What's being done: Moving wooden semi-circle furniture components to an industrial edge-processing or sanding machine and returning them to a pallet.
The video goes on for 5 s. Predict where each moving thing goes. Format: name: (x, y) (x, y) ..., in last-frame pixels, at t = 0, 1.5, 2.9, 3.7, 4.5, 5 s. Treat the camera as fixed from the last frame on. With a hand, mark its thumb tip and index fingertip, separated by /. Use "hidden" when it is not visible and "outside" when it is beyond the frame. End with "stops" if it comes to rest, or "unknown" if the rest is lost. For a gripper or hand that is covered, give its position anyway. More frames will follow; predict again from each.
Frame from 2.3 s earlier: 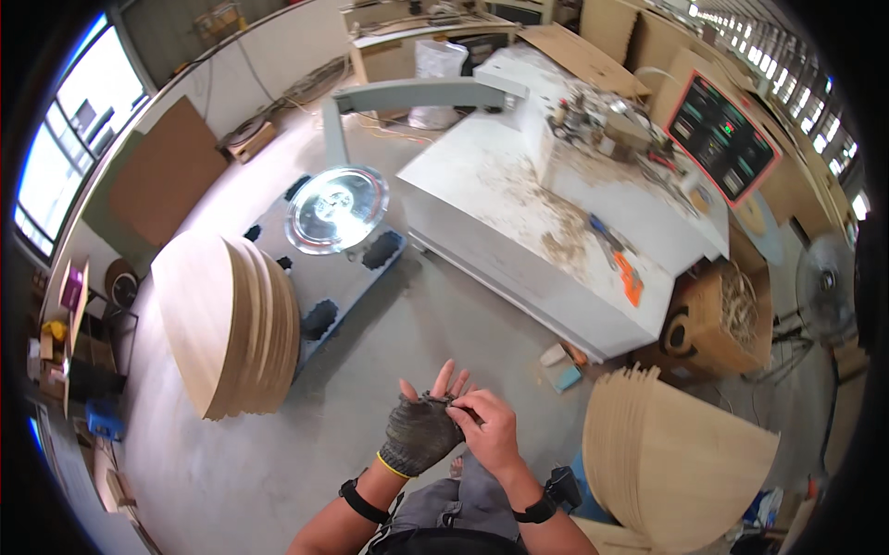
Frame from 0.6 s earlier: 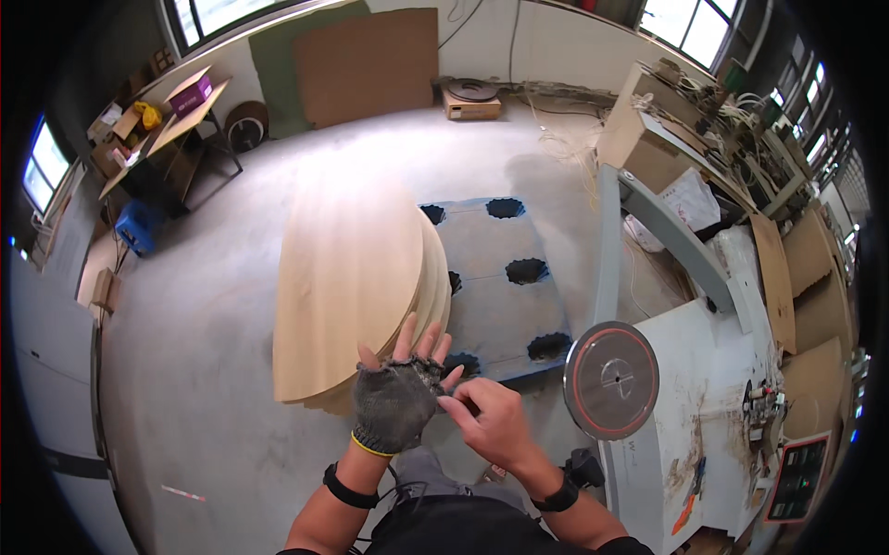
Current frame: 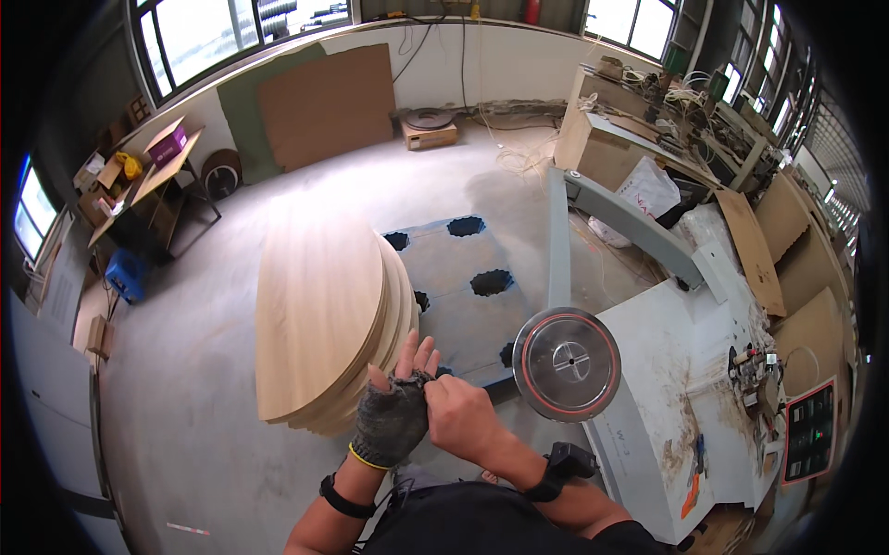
left hand: (363, 365)/(418, 335) (362, 367)/(434, 346) (360, 384)/(426, 351) (456, 487)/(412, 368) (327, 383)/(386, 336) (331, 420)/(384, 355)
right hand: (432, 402)/(435, 403) (461, 402)/(456, 386) (456, 412)/(451, 399) (438, 390)/(442, 386) (412, 402)/(414, 393) (450, 375)/(454, 375)

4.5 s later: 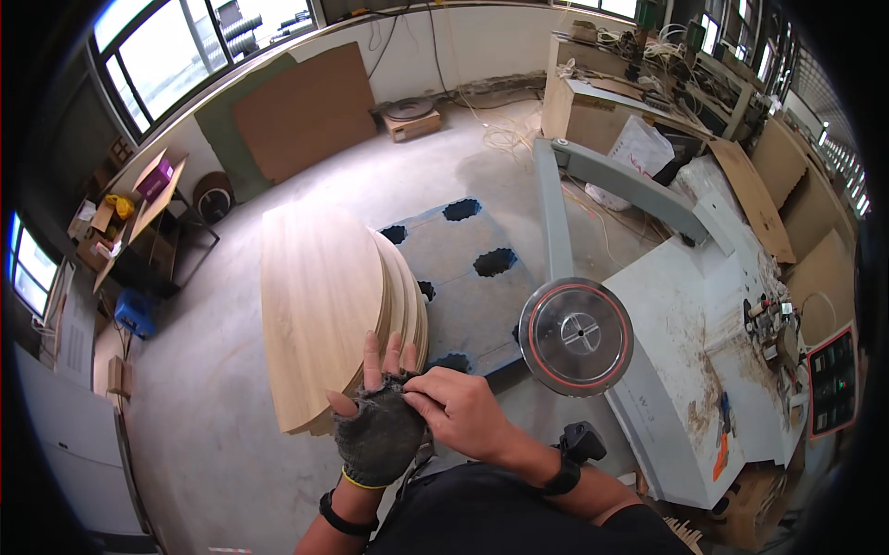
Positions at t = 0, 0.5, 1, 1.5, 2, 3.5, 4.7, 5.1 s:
semi-circular wooden board: (320, 305) (320, 305) (320, 305) (320, 305) (320, 305) (327, 301) (332, 300) (387, 315)
left hand: (321, 388)/(377, 333) (325, 425)/(376, 353) (312, 397)/(376, 341) (331, 407)/(385, 346) (344, 444)/(399, 359) (324, 416)/(308, 420) (342, 427)/(344, 426) (303, 352)/(321, 352)
right hand: (410, 397)/(411, 388) (448, 364)/(453, 363) (429, 427)/(426, 416) (436, 402)/(441, 399) (424, 425)/(422, 410) (403, 369)/(403, 376) (423, 357)/(419, 362) (532, 358)/(531, 376)

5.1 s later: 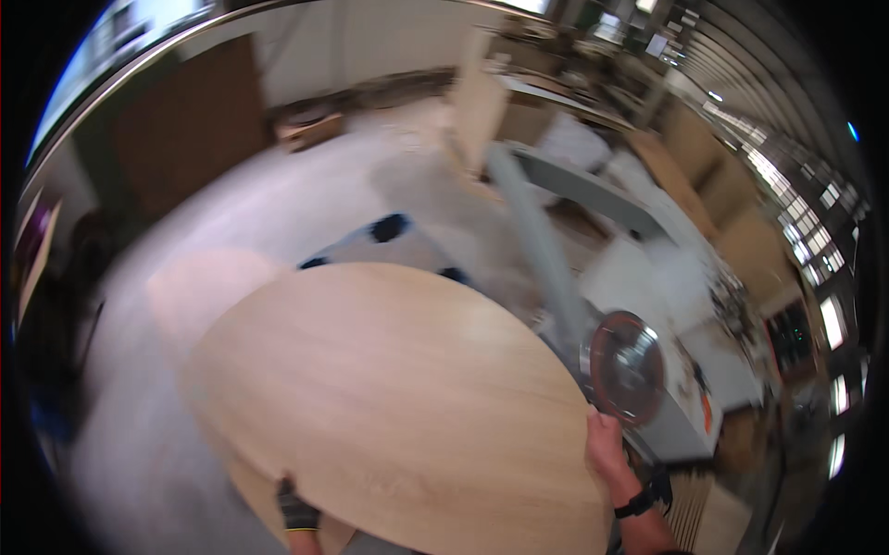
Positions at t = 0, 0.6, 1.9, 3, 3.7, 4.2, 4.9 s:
semi-circular wooden board: (403, 409) (641, 425) (685, 365) (697, 436) (737, 421) (735, 410) (734, 437)
left hand: (283, 475)/(301, 464) (465, 442)/(470, 431) (625, 358)/(610, 338) (653, 387)/(656, 365) (714, 351)/(711, 348) (708, 358)/(704, 347) (708, 370)/(710, 371)
right hand: (599, 410)/(595, 425) (713, 477)/(702, 488) (718, 411)/(714, 416) (710, 525)/(703, 532) (744, 479)/(744, 482) (748, 440)/(750, 439) (744, 434)/(743, 439)

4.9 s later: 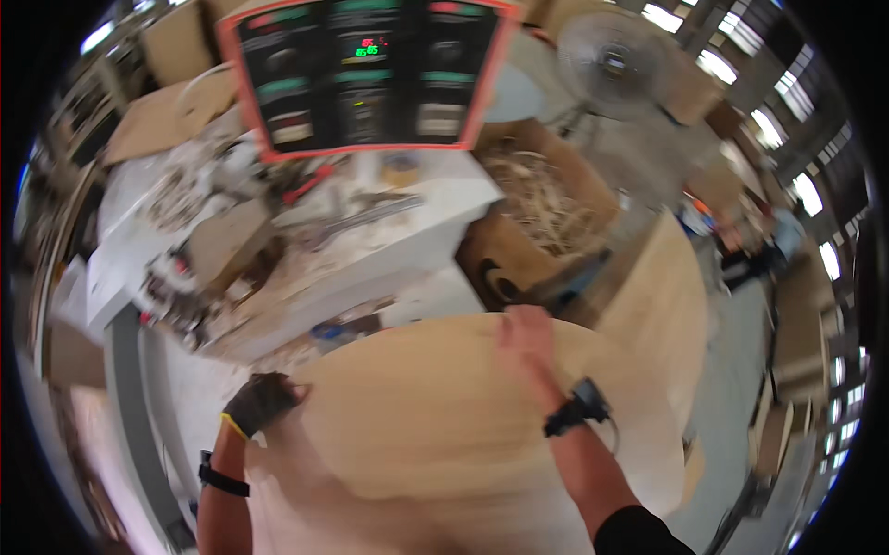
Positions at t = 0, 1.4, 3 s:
semi-circular wooden board: (451, 444) (582, 446) (466, 392)
left hand: (293, 395)/(298, 388) (696, 529)/(692, 535) (275, 381)/(285, 387)
right hand: (501, 319)/(510, 317) (616, 489)/(613, 480) (683, 386)/(681, 389)

